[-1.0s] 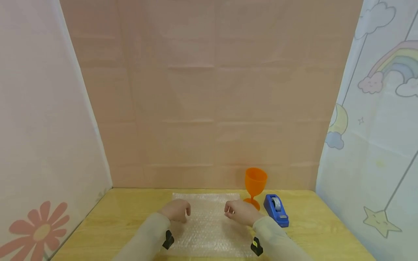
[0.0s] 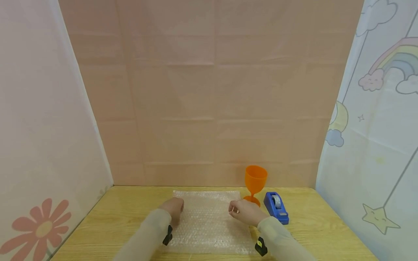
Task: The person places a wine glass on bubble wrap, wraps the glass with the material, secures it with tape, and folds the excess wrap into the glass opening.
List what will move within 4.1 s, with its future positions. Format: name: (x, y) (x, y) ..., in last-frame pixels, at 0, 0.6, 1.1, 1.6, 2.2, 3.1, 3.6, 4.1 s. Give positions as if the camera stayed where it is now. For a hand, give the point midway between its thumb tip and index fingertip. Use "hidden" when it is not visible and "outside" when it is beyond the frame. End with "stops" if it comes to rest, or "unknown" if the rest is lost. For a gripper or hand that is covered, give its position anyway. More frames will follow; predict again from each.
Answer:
orange plastic wine glass: (254, 186) (254, 186) (254, 186) (255, 186) (256, 185) (251, 173) (254, 174) (256, 172)
clear bubble wrap sheet: (208, 220) (208, 220) (208, 220) (208, 220) (208, 220) (208, 220) (214, 221) (229, 220)
left hand: (180, 221) (180, 220) (179, 220) (180, 220) (180, 220) (180, 220) (187, 220) (203, 220)
right hand: (233, 218) (254, 213) (259, 202) (257, 198) (256, 196) (251, 187) (252, 188) (254, 186)

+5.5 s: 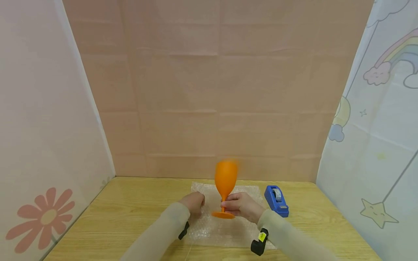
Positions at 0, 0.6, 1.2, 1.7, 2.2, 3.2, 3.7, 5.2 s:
orange plastic wine glass: (225, 187) (218, 203) (218, 207) stops
clear bubble wrap sheet: (233, 220) (233, 220) (233, 220) (233, 220) (233, 220) (233, 220) (235, 208) (239, 206)
left hand: (204, 215) (204, 215) (204, 214) (204, 215) (204, 214) (193, 207) (198, 210) (216, 204)
right hand: (224, 206) (217, 222) (218, 225) stops

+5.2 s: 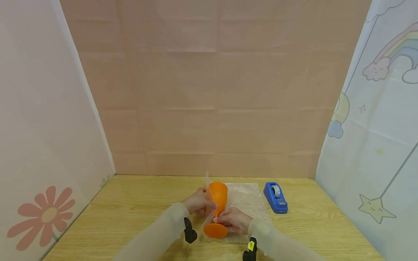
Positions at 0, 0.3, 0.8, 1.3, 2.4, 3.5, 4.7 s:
clear bubble wrap sheet: (233, 203) (233, 203) (235, 197) (231, 217) (231, 216) (230, 218) (228, 218)
right hand: (216, 224) (216, 224) (222, 215) (228, 195) (226, 199) (226, 202) (223, 201)

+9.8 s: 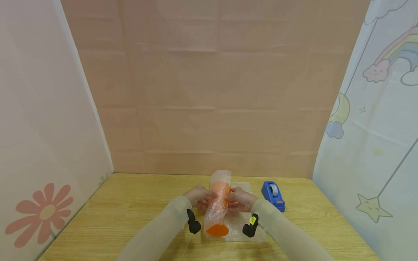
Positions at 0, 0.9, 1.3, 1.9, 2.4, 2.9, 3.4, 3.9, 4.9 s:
left hand: (219, 199) (219, 199) (219, 200) (219, 199) (219, 199) (218, 197) (213, 194) (211, 193) (214, 196)

